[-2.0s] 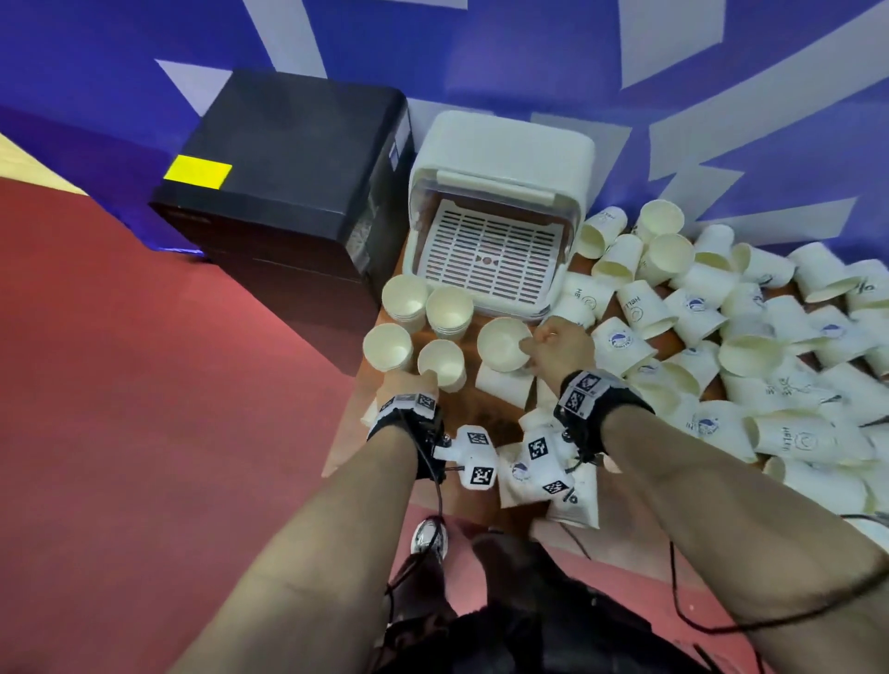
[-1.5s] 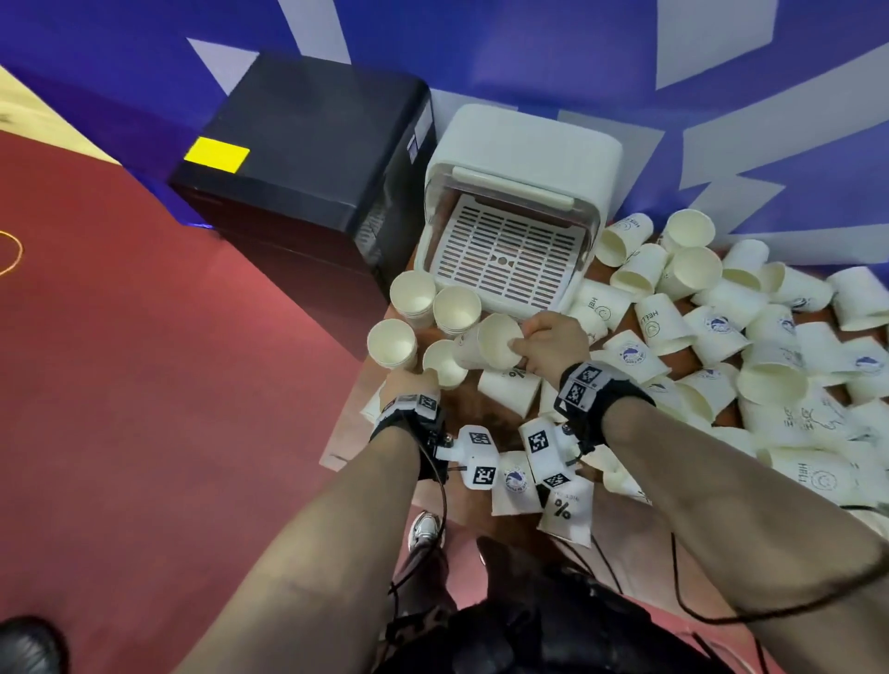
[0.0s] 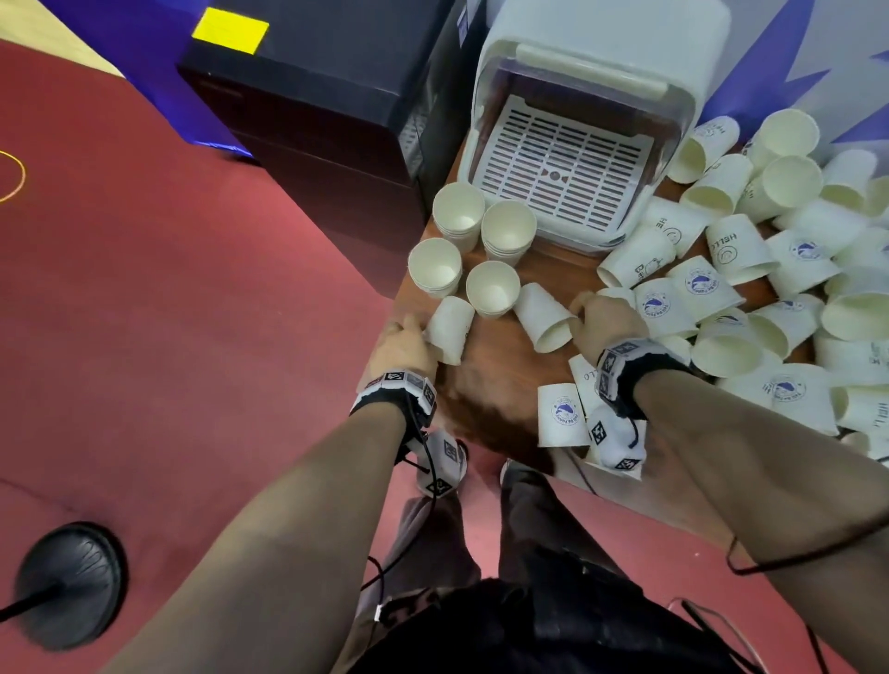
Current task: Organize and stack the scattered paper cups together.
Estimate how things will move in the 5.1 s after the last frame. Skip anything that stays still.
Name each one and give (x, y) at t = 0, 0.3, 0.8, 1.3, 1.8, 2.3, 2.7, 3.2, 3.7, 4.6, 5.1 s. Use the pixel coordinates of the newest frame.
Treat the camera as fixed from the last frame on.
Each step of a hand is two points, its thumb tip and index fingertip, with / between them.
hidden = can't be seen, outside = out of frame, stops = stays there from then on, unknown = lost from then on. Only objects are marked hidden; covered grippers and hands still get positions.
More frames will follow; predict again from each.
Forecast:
white paper cup with percent sign: (450, 328) (448, 338) (449, 333) (476, 263) (493, 279) (492, 295) hidden hidden hidden hidden hidden
white paper cup with percent sign: (545, 317) (552, 323) (553, 327) (564, 302) (600, 288) (575, 262) (500, 276) (496, 282) stops
white paper cup with black print: hidden hidden hidden hidden hidden hidden hidden hidden (878, 602) outside (844, 555)
left hand: (423, 347)/(417, 329) (419, 337)/(411, 334) (418, 320)/(409, 318) (441, 267)/(433, 275) (465, 286)/(459, 289) (458, 292)/(452, 287) (433, 299)/(412, 313) (513, 286)/(510, 300) (758, 447)/(736, 451) outside/(853, 546) (840, 576)/(801, 536)
right hand: (578, 315)/(576, 309) (575, 299)/(577, 302) (595, 303)/(593, 313) (613, 286)/(605, 291) (645, 286)/(643, 287) (621, 259)/(620, 257) (540, 256)/(531, 276) (635, 312)/(625, 335) outside outside outside

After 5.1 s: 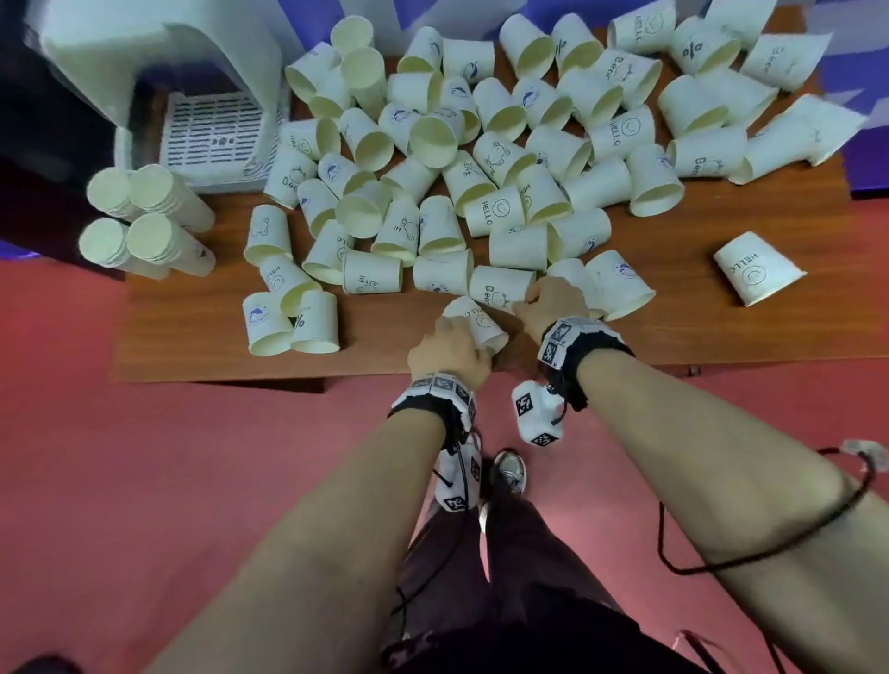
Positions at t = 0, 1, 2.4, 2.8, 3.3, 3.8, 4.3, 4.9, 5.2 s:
white paper cup with black print: (476, 324) (283, 316) (103, 298) (101, 301) hidden hidden hidden hidden hidden
white paper cup with black print: (500, 288) (368, 264) (93, 249) (104, 272) (114, 292) stops
left hand: (483, 342)/(459, 327) (261, 323)/(260, 343) (97, 312)/(110, 328) (103, 321)/(114, 330) unknown
right hand: (515, 301)/(525, 303) (361, 265)/(366, 259) (47, 261)/(54, 249) (67, 282)/(72, 273) (147, 282)/(153, 280) (350, 306)/(360, 301) (490, 285)/(496, 282) (450, 282)/(464, 283) (458, 282)/(467, 282)

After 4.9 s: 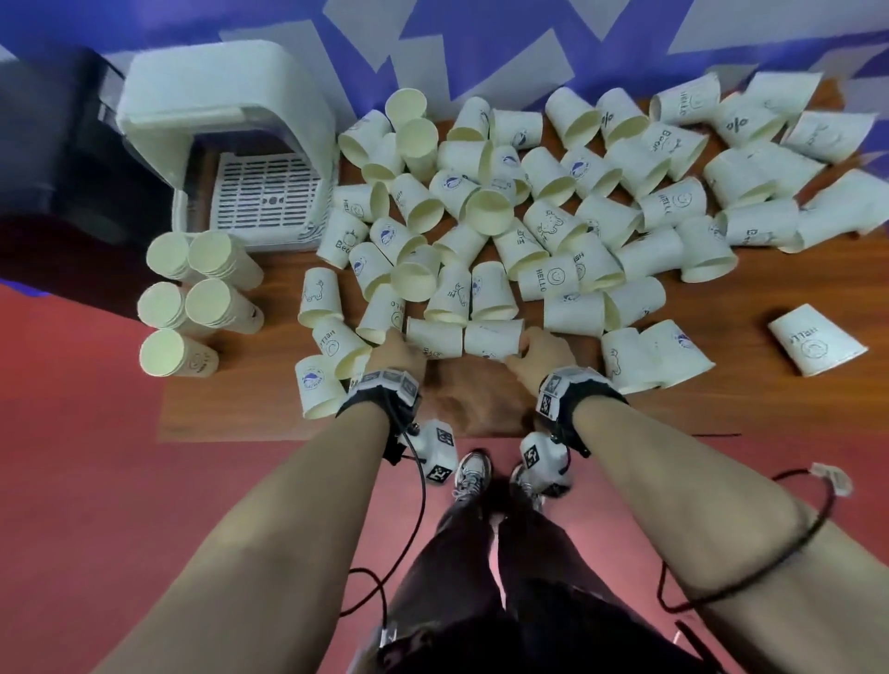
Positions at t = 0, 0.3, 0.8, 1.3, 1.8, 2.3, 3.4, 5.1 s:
white paper cup with black print: (435, 338) (440, 339) (397, 330) (230, 346) (94, 340) (145, 333) (162, 350) (165, 354)
white paper cup: (493, 339) (500, 341) (465, 317) (290, 333) (190, 353) (230, 342) (198, 302) (215, 304)
left hand: (409, 346)/(401, 345) (424, 347)/(417, 351) (383, 336)/(381, 329) (205, 363)/(206, 357) (64, 363)/(68, 360) (121, 356)/(128, 347) (100, 366)/(108, 365) (573, 328)/(554, 305)
right hand: (509, 352)/(520, 350) (517, 352)/(524, 350) (475, 315)/(477, 306) (285, 343)/(289, 329) (172, 367)/(166, 359) (212, 352)/(206, 346) (153, 346)/(156, 329) (669, 358)/(666, 329)

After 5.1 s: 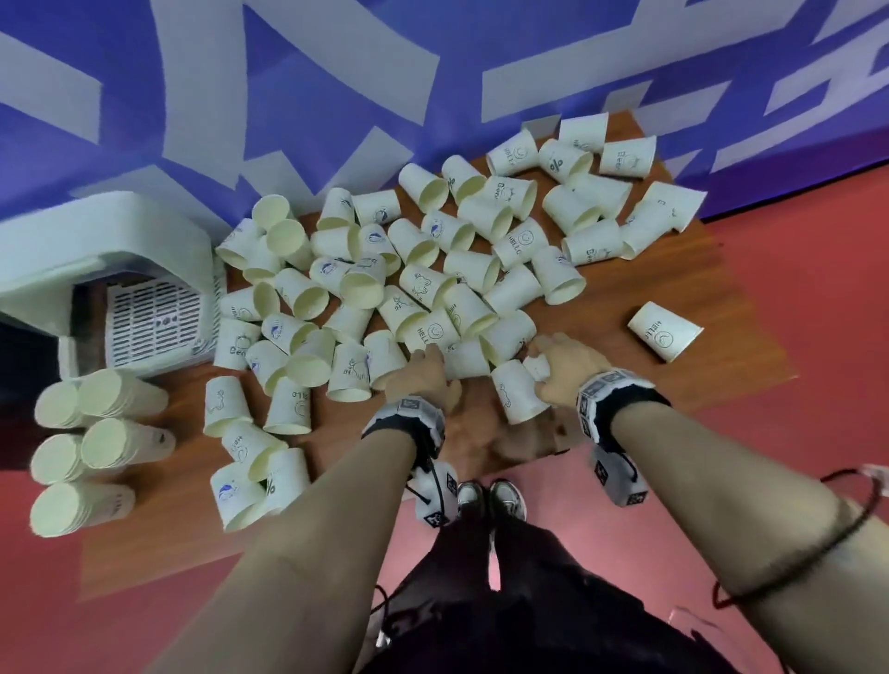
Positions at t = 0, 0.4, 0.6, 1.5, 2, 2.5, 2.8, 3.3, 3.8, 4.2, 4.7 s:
white paper cup: (465, 359) (470, 356) (473, 354) (399, 383) (160, 493) (121, 516) (127, 498) (138, 489) hidden hidden hidden
white paper cup: (518, 391) (513, 391) (510, 390) (458, 381) (244, 446) (177, 481) (173, 473) (112, 470) (127, 489) stops
right hand: (541, 382)/(535, 356) (528, 411)/(516, 369) (521, 410)/(513, 370) (466, 348)/(467, 348) (238, 427)/(242, 425) (161, 466)/(157, 468) (152, 460)/(151, 460) (85, 462)/(89, 461) (142, 453)/(137, 462) (284, 415)/(297, 429) (476, 356)/(480, 374)

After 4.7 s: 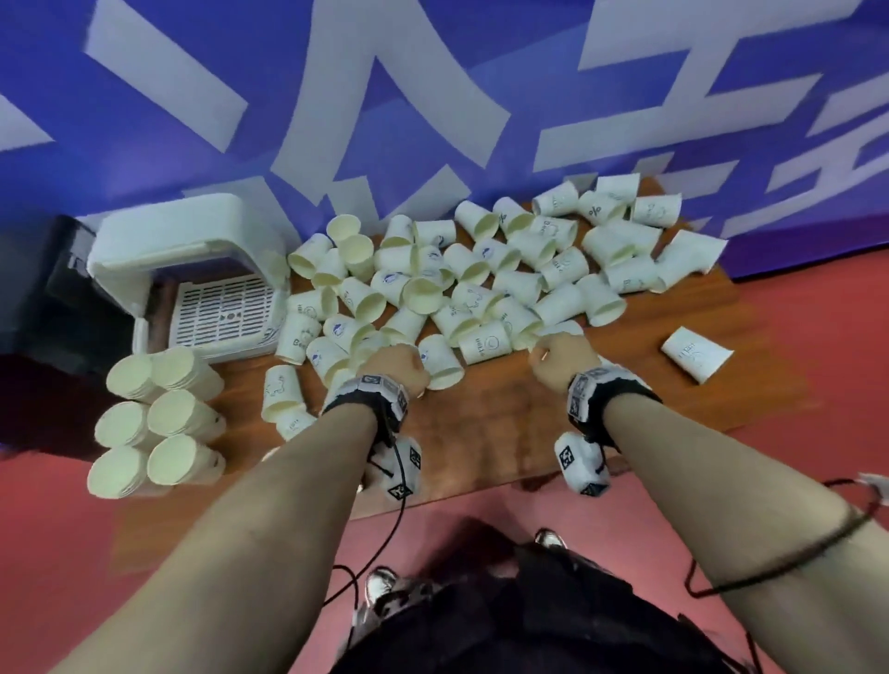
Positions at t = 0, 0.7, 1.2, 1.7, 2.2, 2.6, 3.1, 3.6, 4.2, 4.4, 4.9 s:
white paper cup: (561, 333) (561, 333) (561, 343) (546, 350) (392, 400) (257, 444) (135, 460) (171, 459) stops
white paper cup with blue logo: (604, 378) (604, 378) (606, 365) (611, 346) (451, 383) (309, 412) (218, 409) (181, 398) (174, 414) stops
left hand: (419, 368)/(411, 376) (544, 360)/(547, 326) (548, 344)/(542, 326) (537, 336)/(519, 338) (366, 400)/(357, 421) (223, 458)/(217, 484) (97, 486)/(104, 507) (125, 472)/(129, 505) (114, 492)/(121, 515) (127, 465)/(130, 481) (296, 432)/(290, 437)
right hand: (536, 351)/(539, 368) (641, 385)/(642, 377) (641, 365)/(643, 371) (640, 340)/(647, 354) (468, 365)/(490, 371) (312, 392)/(333, 392) (209, 389)/(232, 391) (179, 374)/(195, 386) (165, 413)/(189, 420) (201, 394)/(217, 399) (401, 401)/(413, 409)

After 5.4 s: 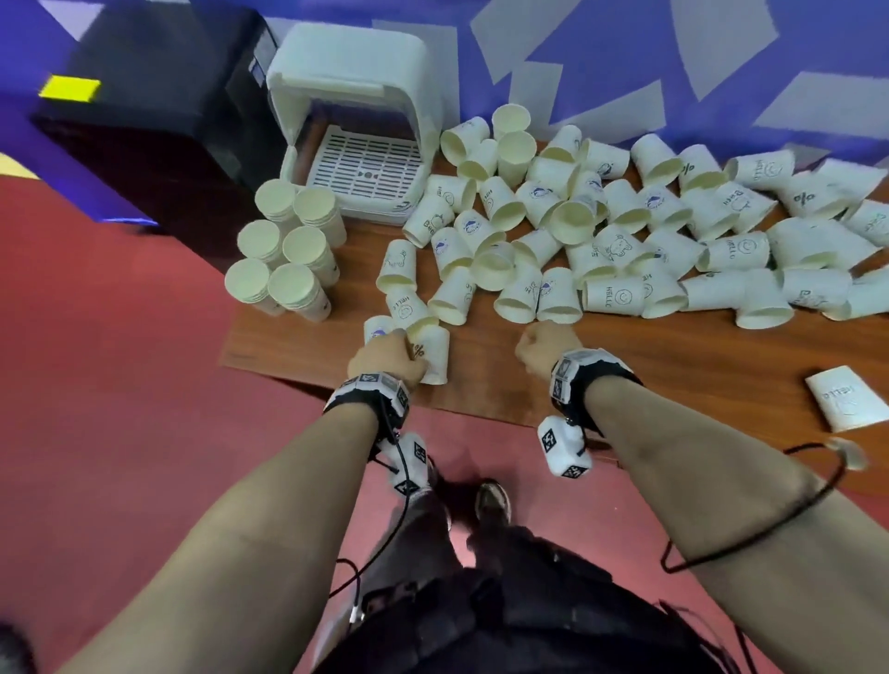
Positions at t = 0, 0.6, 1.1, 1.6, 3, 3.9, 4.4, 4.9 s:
white paper cup with blue logo: (378, 329) (386, 342) (368, 332) (357, 266) hidden hidden hidden hidden
white paper cup with percent sign: (431, 354) (427, 357) (439, 335) (421, 245) (351, 233) stops
left hand: (419, 360)/(405, 354) (386, 364)/(362, 350) (351, 342)/(347, 358) (364, 281)/(369, 290) (369, 257)/(368, 268) (519, 306)/(515, 316) (556, 266)/(547, 271) (555, 223)/(540, 222)
right hand: (525, 346)/(528, 359) (428, 374)/(434, 326) (449, 309)/(453, 306) (432, 222)/(434, 222) (419, 197)/(423, 210) (652, 314)/(650, 334) (668, 300)/(662, 306) (633, 297)/(640, 304)

